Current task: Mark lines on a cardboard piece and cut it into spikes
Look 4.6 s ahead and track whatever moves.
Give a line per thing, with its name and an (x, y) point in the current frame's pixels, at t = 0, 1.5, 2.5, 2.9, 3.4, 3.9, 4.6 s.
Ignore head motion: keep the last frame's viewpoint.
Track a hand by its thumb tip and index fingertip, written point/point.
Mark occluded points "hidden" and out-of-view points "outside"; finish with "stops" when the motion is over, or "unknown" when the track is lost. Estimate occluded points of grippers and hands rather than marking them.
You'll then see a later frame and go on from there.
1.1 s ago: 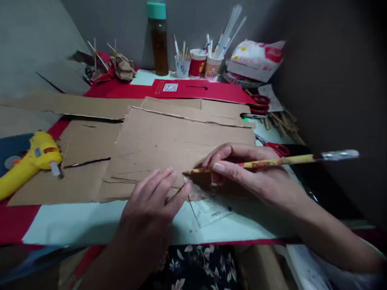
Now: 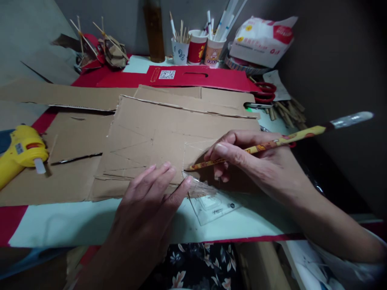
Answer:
yellow patterned pencil: (275, 143) (321, 174) (302, 175) (285, 168) (297, 171) (303, 170) (303, 185)
right hand: (210, 146)/(212, 162) (235, 163)/(255, 196) (215, 163)/(225, 184) (205, 161)/(216, 179) (213, 160)/(221, 179) (212, 162)/(224, 180) (220, 164)/(230, 190)

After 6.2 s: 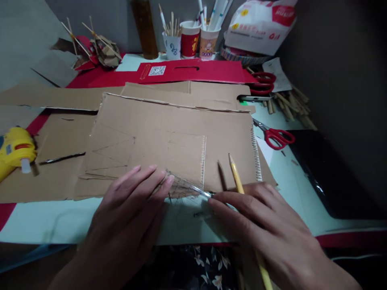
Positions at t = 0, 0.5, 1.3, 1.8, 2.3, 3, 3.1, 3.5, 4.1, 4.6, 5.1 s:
yellow patterned pencil: (250, 224) (249, 217) (267, 210) (244, 144) (242, 138) (269, 151) (273, 151) (324, 163) hidden (233, 222) (240, 200)
clear plastic set square: (187, 198) (189, 197) (187, 200) (184, 201) (182, 201) (184, 201) (184, 201) (186, 199) (189, 200) (182, 197) (195, 185)
left hand: (157, 203)/(175, 182) (159, 204)/(175, 182) (155, 207)/(179, 187) (158, 208)/(177, 189) (157, 208)/(177, 188) (160, 209)/(180, 188) (159, 209)/(180, 187) (157, 210)/(178, 186) (154, 207)/(178, 187) (152, 206)/(180, 187) (154, 205)/(177, 183)
right hand: (239, 221)/(206, 207) (242, 237)/(211, 206) (251, 214)/(225, 198) (185, 160)/(182, 166) (179, 161)/(178, 167) (188, 169)/(189, 184) (191, 170)/(191, 184) (214, 180)/(215, 197) (254, 205)/(238, 209) (231, 223)/(200, 204) (218, 204)/(208, 182)

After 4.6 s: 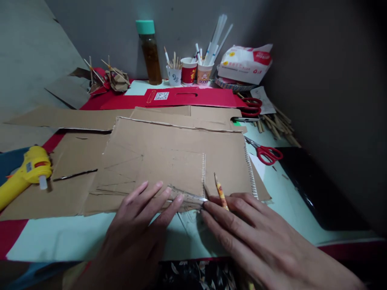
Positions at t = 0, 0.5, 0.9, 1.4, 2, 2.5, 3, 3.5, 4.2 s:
yellow patterned pencil: (233, 234) (238, 213) (230, 207) (231, 205) (233, 215) (233, 216) (232, 216) (231, 218) (232, 220)
clear plastic set square: (187, 211) (198, 200) (197, 189) (199, 185) stops
left hand: (158, 221)/(184, 201) (160, 220)/(182, 198) (156, 217)/(181, 199) (157, 216)/(181, 202) (166, 212)/(178, 194) (167, 214)/(176, 192) (168, 215)/(175, 190) (173, 212)/(178, 189) (175, 211)/(188, 184)
right hand: (231, 234)/(203, 218) (219, 217)/(209, 196) (219, 211)/(202, 193) (230, 211)/(207, 187) (226, 212)/(207, 187) (223, 213)/(206, 187) (222, 212)/(206, 188) (220, 210)/(205, 188) (219, 215)/(206, 187)

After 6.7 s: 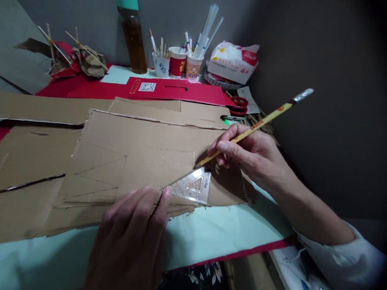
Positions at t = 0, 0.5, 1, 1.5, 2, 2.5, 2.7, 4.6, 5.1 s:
yellow patterned pencil: (254, 128) (254, 128) (249, 129) (228, 135) (213, 138) (211, 140) (219, 140) (235, 204) (231, 164)
clear plastic set square: (192, 187) (193, 187) (193, 187) (189, 190) (185, 193) (185, 193) (185, 193) (195, 178) (200, 150)
right hand: (216, 142)/(224, 151) (215, 145)/(219, 154) (208, 148)/(217, 154) (183, 160)/(196, 164) (170, 165)/(184, 170) (165, 173)/(180, 175) (173, 166)/(186, 170) (215, 199)/(215, 184) (212, 159)/(220, 145)

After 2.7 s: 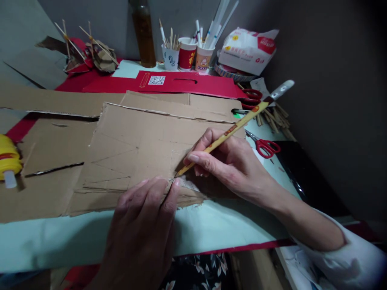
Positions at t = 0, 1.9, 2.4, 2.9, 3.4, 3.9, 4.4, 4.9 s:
yellow patterned pencil: (235, 129) (247, 198) (244, 157) (210, 142) (199, 106) (200, 99) (204, 95) (216, 108)
clear plastic set square: (193, 185) (206, 171) (213, 143) (193, 129) (192, 105) (190, 109) stops
large cardboard sheet: (167, 154) (167, 154) (167, 154) (167, 154) (174, 155) (168, 170) (166, 168) (170, 160)
right hand: (185, 156)/(198, 161) (225, 192)/(225, 178) (223, 152)/(232, 138) (197, 136)/(204, 125) (193, 104)/(201, 94) (204, 103)/(207, 95) (213, 107)/(216, 99) (225, 120)/(228, 113)

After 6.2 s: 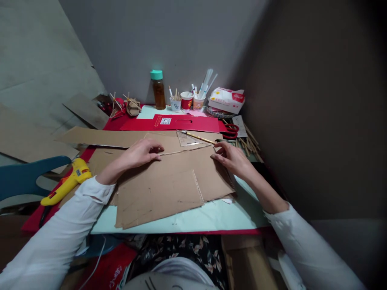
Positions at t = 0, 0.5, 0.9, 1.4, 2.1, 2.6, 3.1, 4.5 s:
small cardboard piece with zigzag lines: (161, 196) (164, 194) (166, 174) (204, 119) (216, 118) (228, 112) (240, 111) (164, 71)
large cardboard sheet: (175, 179) (176, 179) (182, 175) (199, 178) stops
left hand: (163, 157)/(163, 152) (168, 187)/(168, 178) (168, 164)/(168, 161) (193, 110)/(194, 108) (197, 116)/(200, 119) (195, 111)/(201, 115) (198, 116)/(203, 123) (158, 81)/(154, 79)
right hand: (212, 156)/(212, 148) (212, 151)/(214, 148) (213, 151)/(215, 148) (217, 133)/(210, 140) (207, 141)/(206, 153) (213, 140)/(214, 151) (220, 138)/(219, 152) (233, 136)/(234, 132)

